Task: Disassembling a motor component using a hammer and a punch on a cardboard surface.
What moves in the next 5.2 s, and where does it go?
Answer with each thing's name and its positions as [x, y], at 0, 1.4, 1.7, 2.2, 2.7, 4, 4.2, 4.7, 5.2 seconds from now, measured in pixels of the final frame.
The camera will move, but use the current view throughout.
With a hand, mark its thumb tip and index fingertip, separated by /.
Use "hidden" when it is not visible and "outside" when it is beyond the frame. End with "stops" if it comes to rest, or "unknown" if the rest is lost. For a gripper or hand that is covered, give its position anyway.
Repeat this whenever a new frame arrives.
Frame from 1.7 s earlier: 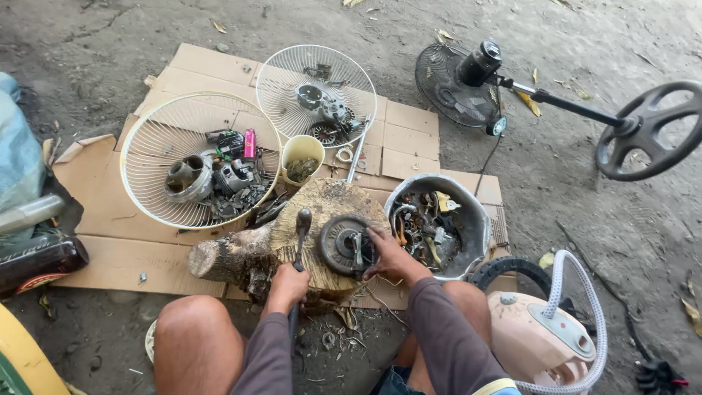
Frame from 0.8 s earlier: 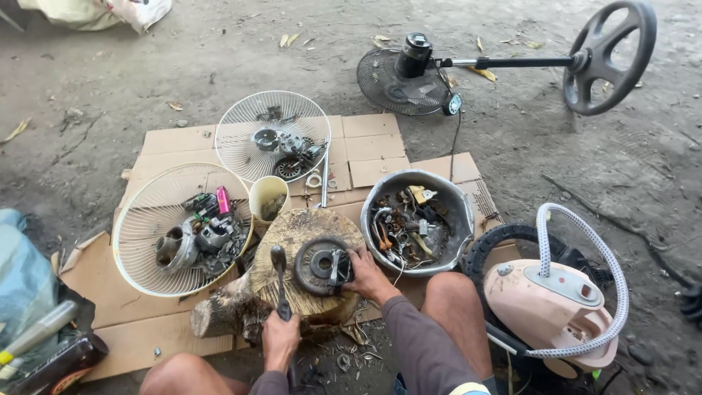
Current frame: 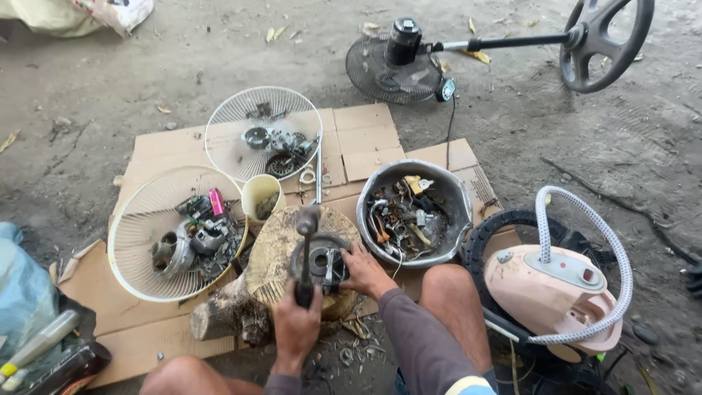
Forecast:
ball-peen hammer with black grip: [305, 274] [289, 300] [283, 300] [284, 299] [312, 300] [323, 292] [323, 283] [320, 288] [272, 316]
round iron weight plate: [321, 262] [323, 255] [323, 260] [323, 258] [323, 258] [323, 258] [323, 258] [323, 258] [342, 253]
dark motor component with metal bracket: [336, 269] [338, 256] [337, 260] [338, 264] [332, 271] [342, 268] [342, 266] [343, 271] [347, 254]
left hand: [320, 289]/[315, 287] [301, 313]/[299, 317] [296, 315]/[298, 320] [294, 311]/[296, 316] [320, 311]/[318, 313] [327, 309]/[324, 306] [331, 297]/[328, 298] [329, 295]/[323, 302] [284, 326]/[286, 337]
right hand: [344, 287]/[341, 250] [335, 279]/[343, 237] [336, 285]/[342, 244] [345, 285]/[341, 244] [341, 292]/[336, 249] [344, 285]/[341, 246] [346, 289]/[343, 244] [347, 288]/[347, 252] [344, 276]/[354, 238]

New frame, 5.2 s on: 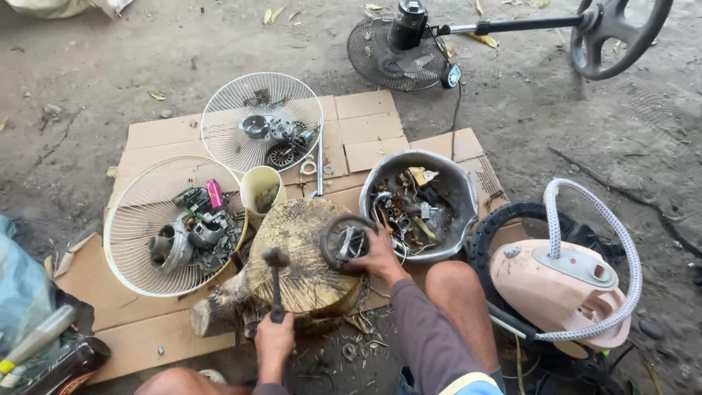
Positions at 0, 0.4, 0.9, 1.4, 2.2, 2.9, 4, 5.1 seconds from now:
ball-peen hammer with black grip: [276, 305] [269, 304] [268, 300] [303, 284] [279, 280] [307, 293] [301, 280] [316, 287]
round iron weight plate: [348, 244] [323, 244] [310, 257] stops
dark motor component with metal bracket: [352, 244] [334, 248] [327, 257] [326, 259] [326, 259] [328, 261] [333, 250] [337, 251]
left hand: [288, 315]/[290, 327] [283, 314]/[289, 316] [282, 309]/[285, 317] [314, 296]/[311, 297] [294, 260]/[296, 263] [313, 307]/[314, 311] [315, 294]/[313, 297] [323, 301]/[322, 306]
right hand: [349, 266]/[359, 227] [335, 268]/[336, 228] [335, 280]/[330, 239] [332, 280]/[329, 239] [332, 280]/[331, 242] [335, 282]/[331, 242] [339, 272]/[339, 233] [340, 272]/[342, 234]

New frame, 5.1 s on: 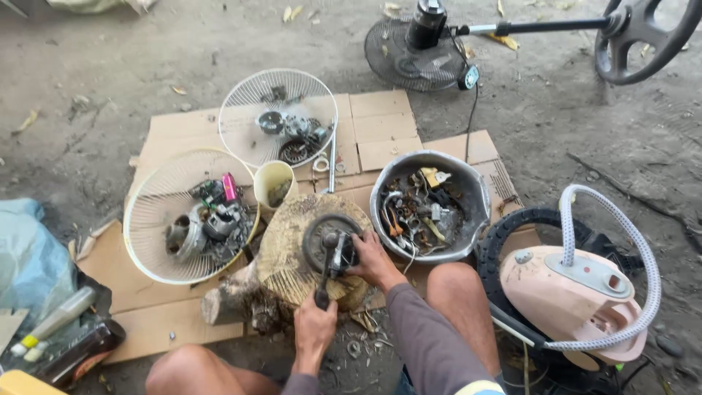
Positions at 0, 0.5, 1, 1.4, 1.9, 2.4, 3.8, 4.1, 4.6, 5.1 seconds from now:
ball-peen hammer with black grip: [325, 287] [333, 285] [271, 272] [301, 285] [282, 293] [285, 294] [292, 289] [286, 292] [318, 296] [230, 318]
round iron weight plate: [332, 244] [332, 244] [332, 244] [354, 235] [323, 260] stops
dark motor component with metal bracket: [347, 252] [353, 256] [349, 250] [350, 247] [389, 208] [368, 219] [340, 249] stops
left hand: [332, 302]/[330, 307] [336, 299]/[334, 301] [327, 255]/[328, 249] [314, 294]/[313, 300] [296, 303]/[299, 310] [297, 305]/[301, 310] [307, 294]/[292, 294] [299, 298]/[297, 298] [318, 309]/[320, 311] [296, 292]/[307, 305]
right hand: [349, 273]/[352, 236] [354, 276]/[354, 237] [352, 274]/[357, 237] [370, 255]/[352, 238] [384, 218]/[384, 220] [364, 230]/[368, 216] [343, 272]/[345, 229] stops

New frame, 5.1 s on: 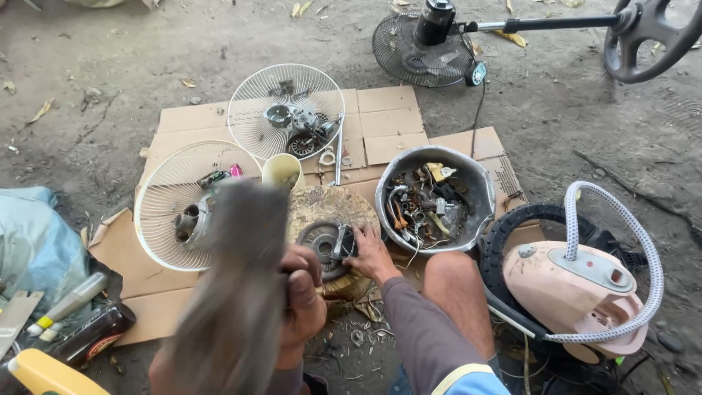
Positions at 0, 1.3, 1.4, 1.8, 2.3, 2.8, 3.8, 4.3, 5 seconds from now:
ball-peen hammer with black grip: [241, 291] [316, 255] [311, 246] [322, 281] [331, 280] [298, 251] [317, 272] [324, 280] [325, 261]
left hand: [303, 269]/[313, 283] [326, 269]/[323, 272] [325, 264]/[324, 269] [325, 289]/[324, 286] [330, 294]/[331, 294] [322, 263]/[318, 271] [326, 278]/[327, 283] [328, 294]/[326, 297] [333, 273]/[334, 278]

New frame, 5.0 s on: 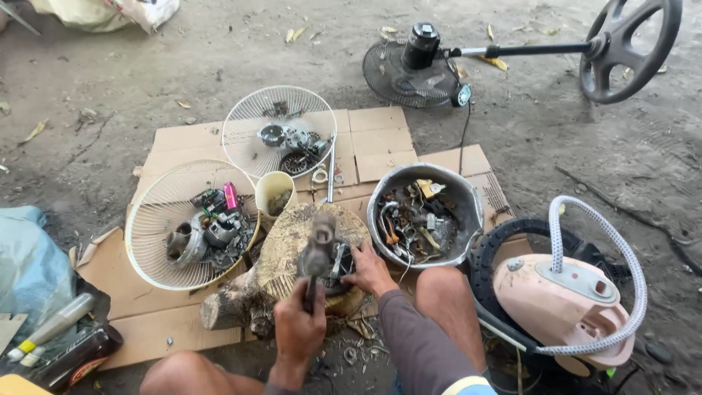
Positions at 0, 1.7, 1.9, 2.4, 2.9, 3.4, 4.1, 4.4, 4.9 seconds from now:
ball-peen hammer with black grip: [314, 274] [321, 294] [302, 280] [324, 302] [307, 267] [310, 298] [295, 307] [298, 307] [310, 295]
dark motor component with metal bracket: [343, 260] [350, 255] [348, 252] [354, 260] [356, 252] [354, 261] [341, 261] [343, 257] [355, 260]
left hand: [322, 286]/[323, 291] [320, 298]/[323, 289] [314, 298]/[310, 299] [329, 311]/[329, 313] [287, 293]/[267, 293] [320, 301]/[316, 301] [304, 310]/[309, 321] [305, 311]/[312, 319] [318, 305]/[321, 312]
right hand: [345, 282]/[352, 244] [347, 281]/[356, 243] [351, 282]/[359, 244] [356, 283]/[363, 243] [355, 275]/[363, 235] [356, 278]/[365, 237] [346, 282]/[346, 242] [336, 277]/[349, 241] [349, 274]/[357, 258]

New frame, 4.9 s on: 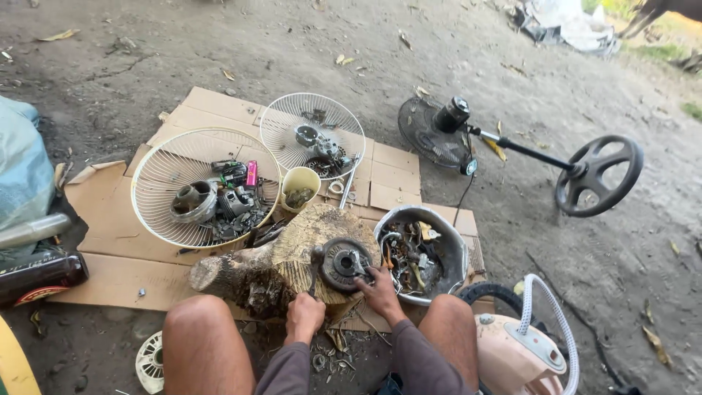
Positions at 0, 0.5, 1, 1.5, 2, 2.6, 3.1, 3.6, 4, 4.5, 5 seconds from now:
ball-peen hammer with black grip: [311, 290] [311, 292] [307, 294] [304, 294] [304, 294] [303, 297] [303, 297] [302, 298] [303, 295] [301, 299] [306, 300]
dark motor component with metal bracket: [363, 271] [374, 254] [370, 252] [374, 251] [366, 256] [358, 258] [356, 260] [357, 271] [354, 270] stops
right hand: [356, 281]/[363, 270] [393, 256]/[380, 250] [371, 262]/[375, 246] [370, 259]/[373, 251] [364, 263]/[364, 250] [353, 277]/[369, 254] [349, 276]/[372, 247] [350, 292]/[366, 250] [345, 295]/[362, 255] [350, 294]/[363, 251] [346, 285]/[365, 247]

